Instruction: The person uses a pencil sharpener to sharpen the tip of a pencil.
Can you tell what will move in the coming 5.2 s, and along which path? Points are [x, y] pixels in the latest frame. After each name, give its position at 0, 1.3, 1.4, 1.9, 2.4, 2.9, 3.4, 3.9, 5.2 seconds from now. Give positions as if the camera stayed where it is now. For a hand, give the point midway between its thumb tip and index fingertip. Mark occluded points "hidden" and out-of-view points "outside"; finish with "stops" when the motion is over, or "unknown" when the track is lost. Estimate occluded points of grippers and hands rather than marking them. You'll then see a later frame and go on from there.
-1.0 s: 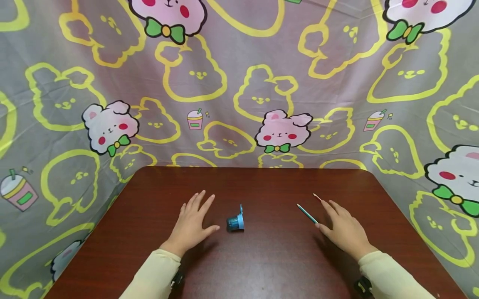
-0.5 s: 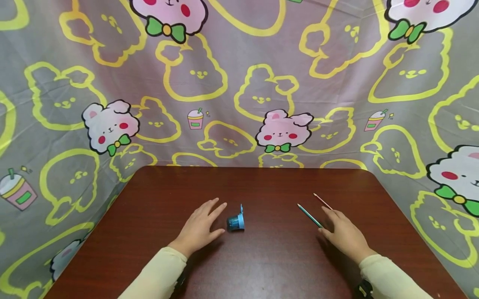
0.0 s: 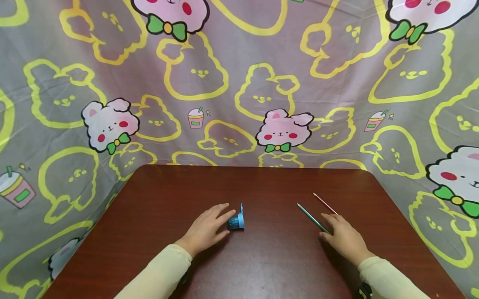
blue pencil sharpener: [237, 222] [239, 223] [239, 222] [240, 224] [240, 224] [240, 224] [241, 223] [237, 214] [232, 211]
teal striped pencil: [319, 223] [320, 225] [320, 225] [318, 225] [318, 226] [318, 226] [318, 225] [318, 223] [314, 211]
left hand: [231, 222] [239, 225] [240, 225] [241, 224] [240, 225] [239, 224] [240, 222] [236, 216] [232, 210]
right hand: [321, 225] [330, 237] [330, 238] [330, 238] [330, 241] [330, 240] [330, 236] [329, 233] [331, 221]

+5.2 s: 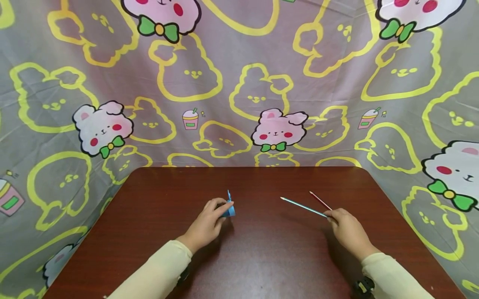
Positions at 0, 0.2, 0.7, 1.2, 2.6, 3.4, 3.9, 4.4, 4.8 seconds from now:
blue pencil sharpener: [229, 212] [231, 213] [233, 213] [235, 215] [239, 221] stops
teal striped pencil: [310, 209] [308, 208] [303, 208] [296, 210] [278, 217] [273, 219] stops
left hand: [229, 211] [230, 211] [233, 213] [234, 215] [239, 221] stops
right hand: [328, 219] [327, 217] [322, 216] [314, 216] [298, 220] [294, 221] [293, 219] stops

